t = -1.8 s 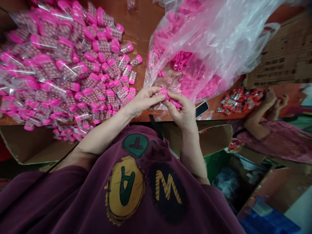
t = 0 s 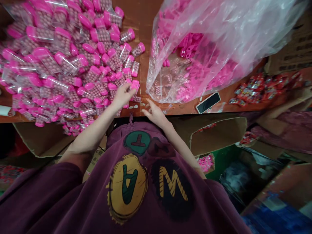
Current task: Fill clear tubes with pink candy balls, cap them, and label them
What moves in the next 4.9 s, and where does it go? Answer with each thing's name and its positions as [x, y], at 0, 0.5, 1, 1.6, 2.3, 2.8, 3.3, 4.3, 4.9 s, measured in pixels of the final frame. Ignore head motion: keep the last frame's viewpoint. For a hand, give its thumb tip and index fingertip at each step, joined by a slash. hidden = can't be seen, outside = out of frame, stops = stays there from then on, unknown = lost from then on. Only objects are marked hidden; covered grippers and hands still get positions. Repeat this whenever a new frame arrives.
clear tube of pink candy balls: hidden [159, 91] [159, 90] [158, 86] [138, 83] [145, 80] [157, 79] [160, 79] [161, 72]
left hand: [136, 89]/[135, 90] [154, 90]/[158, 90] [154, 87]/[156, 89] [157, 89]/[161, 82] [144, 83]/[141, 79] [146, 79]/[147, 79] [166, 85]/[164, 80] [168, 79]/[165, 78] [169, 74]/[165, 67]
right hand: [142, 111]/[144, 100] [156, 96]/[163, 89] [157, 94]/[162, 88] [161, 93]/[164, 87] [152, 82]/[150, 79] [153, 83]/[151, 82] [163, 79]/[159, 72] [177, 48]/[179, 48] [172, 69]/[166, 56]

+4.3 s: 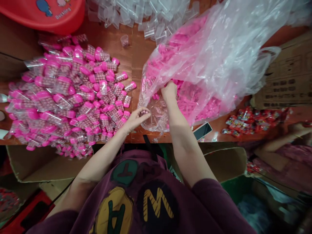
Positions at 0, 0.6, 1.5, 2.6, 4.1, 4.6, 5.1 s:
clear tube of pink candy balls: [144, 113] [142, 110] [124, 123] [131, 125] hidden hidden hidden
pink plastic cap: hidden [141, 104] [128, 121] [134, 122] hidden hidden hidden
clear tube of pink candy balls: hidden hidden hidden hidden [155, 107] [145, 107] [114, 119]
pink plastic cap: hidden hidden hidden hidden hidden [154, 104] [116, 117]
left hand: [151, 114]/[149, 112] [148, 114]/[147, 106] [131, 125]/[130, 121] [135, 127]/[137, 125] [155, 109]/[158, 108] [148, 109]/[151, 104] [116, 119]/[122, 113]
right hand: [163, 84]/[166, 83] [150, 110]/[145, 100] [134, 129]/[128, 119] [129, 129]/[132, 116] [163, 88]/[164, 86] [158, 104]/[161, 99] [118, 121]/[122, 118]

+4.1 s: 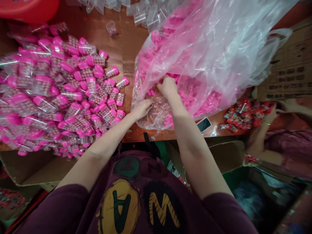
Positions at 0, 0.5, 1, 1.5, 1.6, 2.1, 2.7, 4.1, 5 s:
clear tube of pink candy balls: [151, 104] [139, 105] [101, 123] [80, 129] [77, 129] [66, 133] [64, 127] [107, 130] hidden
pink plastic cap: hidden [146, 102] [102, 121] [83, 125] [80, 126] [69, 130] [67, 122] [110, 127] hidden
left hand: [151, 107]/[155, 105] [141, 109]/[145, 102] [102, 124]/[110, 115] [83, 133]/[90, 121] [79, 131]/[86, 121] [71, 133]/[74, 127] [69, 127]/[74, 122] [111, 124]/[108, 129] [151, 117]/[156, 111]
right hand: [159, 83]/[160, 81] [151, 103]/[154, 97] [104, 125]/[109, 122] [79, 134]/[85, 119] [77, 133]/[79, 121] [73, 135]/[65, 128] [68, 130]/[68, 116] [105, 133]/[109, 127] [174, 117]/[171, 116]

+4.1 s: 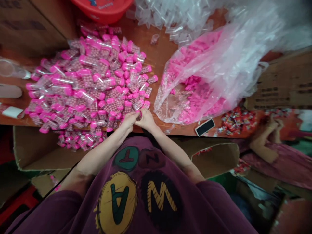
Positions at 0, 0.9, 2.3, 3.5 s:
clear tube of pink candy balls: hidden [173, 108] [165, 97] [145, 103]
pink plastic cap: hidden hidden [184, 94] [149, 98]
left hand: [143, 111]/[140, 115] [171, 113]/[176, 109] [170, 98]/[169, 94] [150, 100]/[152, 101]
right hand: [133, 120]/[137, 115] [191, 115]/[186, 115] [182, 93]/[182, 91] [154, 101]/[147, 96]

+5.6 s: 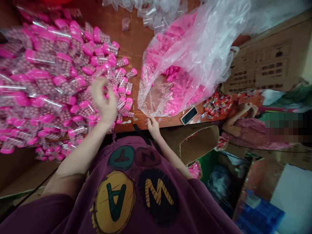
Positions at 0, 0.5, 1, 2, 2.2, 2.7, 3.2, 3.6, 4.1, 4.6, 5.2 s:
clear tube of pink candy balls: hidden hidden [161, 92] [147, 91] [147, 91] [138, 97] [132, 102] [131, 105] [129, 106] [140, 134] [140, 125]
pink plastic cap: hidden hidden hidden [171, 74] [164, 81] [139, 90] [135, 96] [134, 98] [132, 100] [148, 132] [146, 123]
left hand: [122, 91]/[123, 87] [159, 94]/[164, 89] [163, 94]/[165, 93] [152, 92]/[149, 90] [152, 93]/[150, 90] [144, 98]/[141, 97] [138, 102]/[137, 102] [136, 103]/[135, 103] [134, 106]/[136, 104] [145, 134]/[145, 135] [148, 119]/[141, 126]
right hand: [147, 118]/[146, 117] [175, 96]/[171, 94] [166, 73]/[162, 74] [170, 75]/[168, 75] [166, 84]/[165, 81] [145, 95]/[143, 91] [140, 103]/[136, 100] [140, 106]/[135, 100] [139, 109]/[132, 101] [133, 89]/[123, 95] [126, 97]/[129, 101]

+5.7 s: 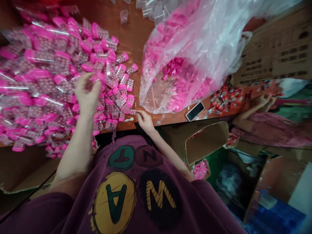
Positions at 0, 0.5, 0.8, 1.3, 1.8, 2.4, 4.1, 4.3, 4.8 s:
clear tube of pink candy balls: hidden hidden [162, 93] [152, 92] [146, 96] [130, 104] hidden hidden hidden
pink plastic cap: hidden hidden [169, 76] [160, 81] [151, 89] [134, 100] hidden hidden hidden
left hand: [101, 82]/[95, 75] [169, 96]/[170, 89] [164, 94]/[165, 92] [155, 93]/[155, 91] [152, 99]/[149, 93] [137, 102]/[139, 101] [114, 81]/[111, 70] [153, 88]/[157, 85] [164, 87]/[167, 83]
right hand: [137, 113]/[136, 111] [180, 94]/[177, 93] [171, 80]/[167, 79] [160, 86]/[159, 84] [157, 94]/[154, 84] [138, 104]/[137, 103] unknown

